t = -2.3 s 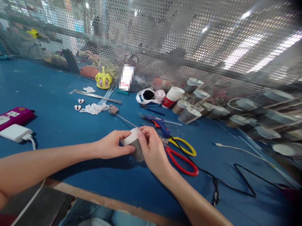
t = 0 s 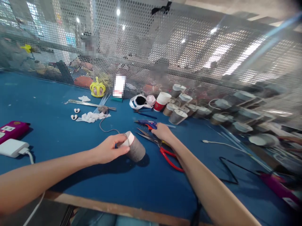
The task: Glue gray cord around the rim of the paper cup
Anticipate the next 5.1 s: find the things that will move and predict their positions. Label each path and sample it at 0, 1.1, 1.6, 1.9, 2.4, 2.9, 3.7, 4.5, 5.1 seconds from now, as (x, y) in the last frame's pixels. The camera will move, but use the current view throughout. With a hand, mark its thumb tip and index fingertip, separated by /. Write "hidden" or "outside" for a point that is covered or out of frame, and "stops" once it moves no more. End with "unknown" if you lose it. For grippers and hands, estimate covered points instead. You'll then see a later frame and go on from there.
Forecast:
cord-wrapped paper cup: (134, 148) (129, 141) stops
blue hot glue gun: (152, 126) (158, 146) (158, 146) (159, 145) (160, 146) (161, 143) (161, 138) (161, 141) (159, 146)
left hand: (129, 147)/(130, 150) (126, 140)/(127, 142) (126, 140)/(127, 143) (126, 140)/(125, 143) stops
right hand: (150, 123)/(150, 121) (154, 149)/(149, 152) unknown

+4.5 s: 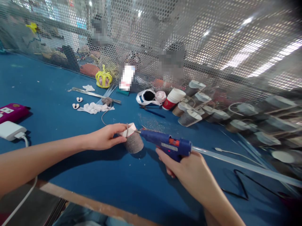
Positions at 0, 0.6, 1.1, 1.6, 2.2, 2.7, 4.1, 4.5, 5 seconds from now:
cord-wrapped paper cup: (134, 139) (133, 139) (133, 139) (133, 139) (133, 140) (134, 140) (136, 145) stops
blue hot glue gun: (169, 144) (166, 149) (168, 147) (167, 139) (169, 119) (152, 119) (157, 122) stops
left hand: (126, 138)/(127, 141) (127, 138)/(126, 141) (127, 138)/(128, 141) (127, 138)/(125, 141) (127, 139)/(128, 141) (127, 141)/(131, 141) (129, 142)/(132, 144) (129, 144)/(132, 146) (129, 147)/(134, 143)
right hand: (157, 149)/(168, 166) (158, 153)/(156, 157) (155, 151)/(162, 163) (155, 144)/(163, 155) (163, 123)/(165, 128) (150, 116)/(153, 122) (144, 128)/(144, 131) (143, 128)/(142, 134) (144, 128)/(143, 134)

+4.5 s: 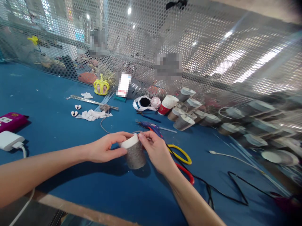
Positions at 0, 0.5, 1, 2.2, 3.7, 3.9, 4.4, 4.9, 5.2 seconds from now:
cord-wrapped paper cup: (134, 152) (134, 150) (128, 145) (127, 146) (133, 150) (133, 150) (130, 144) stops
blue hot glue gun: (151, 127) (151, 127) (151, 127) (151, 127) (154, 128) (153, 129) (166, 142) (159, 152) (158, 153)
left hand: (127, 150)/(129, 152) (127, 153)/(131, 149) (131, 149)/(131, 149) (129, 149)/(129, 148) (128, 150)/(127, 152) (127, 150)/(125, 151) (125, 144)/(123, 145) stops
right hand: (139, 134)/(139, 139) (141, 134)/(140, 140) (134, 139)/(134, 140) (130, 141)/(132, 145) (154, 130)/(156, 129) (152, 130)/(154, 127) (155, 147)/(155, 146) (151, 153)/(151, 158) (150, 156)/(157, 166)

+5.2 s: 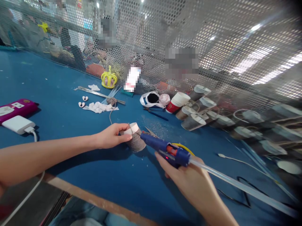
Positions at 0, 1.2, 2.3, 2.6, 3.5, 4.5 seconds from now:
blue hot glue gun: (168, 150) (171, 147) (169, 149) (166, 150) (170, 149) (174, 145)
right hand: (157, 153)/(164, 163) (165, 158)/(159, 159) (165, 164)/(157, 160) (164, 166)/(154, 159) (159, 153)/(162, 164) (162, 149)/(166, 158)

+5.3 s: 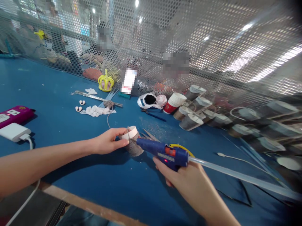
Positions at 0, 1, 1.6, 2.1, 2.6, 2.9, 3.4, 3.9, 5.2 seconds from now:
cord-wrapped paper cup: (134, 142) (135, 143) (135, 146) (137, 146) (138, 149) (139, 151) (139, 148) (133, 145) (136, 147)
blue hot glue gun: (166, 153) (158, 123) (155, 126) stops
gray cord: (108, 120) (108, 120) (110, 122) (123, 123) (125, 124) (126, 125) (125, 125) (121, 124) (111, 119)
left hand: (129, 141)/(132, 143) (129, 146)/(127, 148) (129, 147)/(135, 144) (131, 143)/(136, 142) (133, 146)/(139, 144) (133, 146)/(133, 149) (131, 149)/(136, 145) (133, 146)/(130, 148) (132, 147)/(134, 149)
right hand: (156, 156)/(162, 168) (157, 122)/(161, 132) (127, 133)/(130, 141) (147, 131)/(149, 135) (148, 133)/(148, 135) (147, 134)/(149, 138) (146, 134)/(147, 140) (138, 141)/(140, 144) (148, 116)/(148, 121)

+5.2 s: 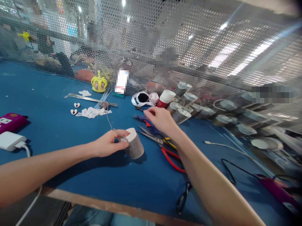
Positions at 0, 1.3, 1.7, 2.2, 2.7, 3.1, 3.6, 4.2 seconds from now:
cord-wrapped paper cup: (134, 144) (129, 137) stops
blue hot glue gun: (150, 123) (159, 141) (158, 143) (156, 144) (159, 141) (161, 137) stops
left hand: (130, 145)/(132, 146) (126, 136)/(124, 140) (126, 136)/(126, 140) (127, 136)/(125, 141) (126, 136)/(126, 140) (127, 137)/(130, 138) (126, 138)/(127, 141) (127, 138)/(126, 142)
right hand: (143, 114)/(143, 119) (155, 151)/(151, 150) (154, 153)/(149, 150) (152, 152)/(149, 150) unknown

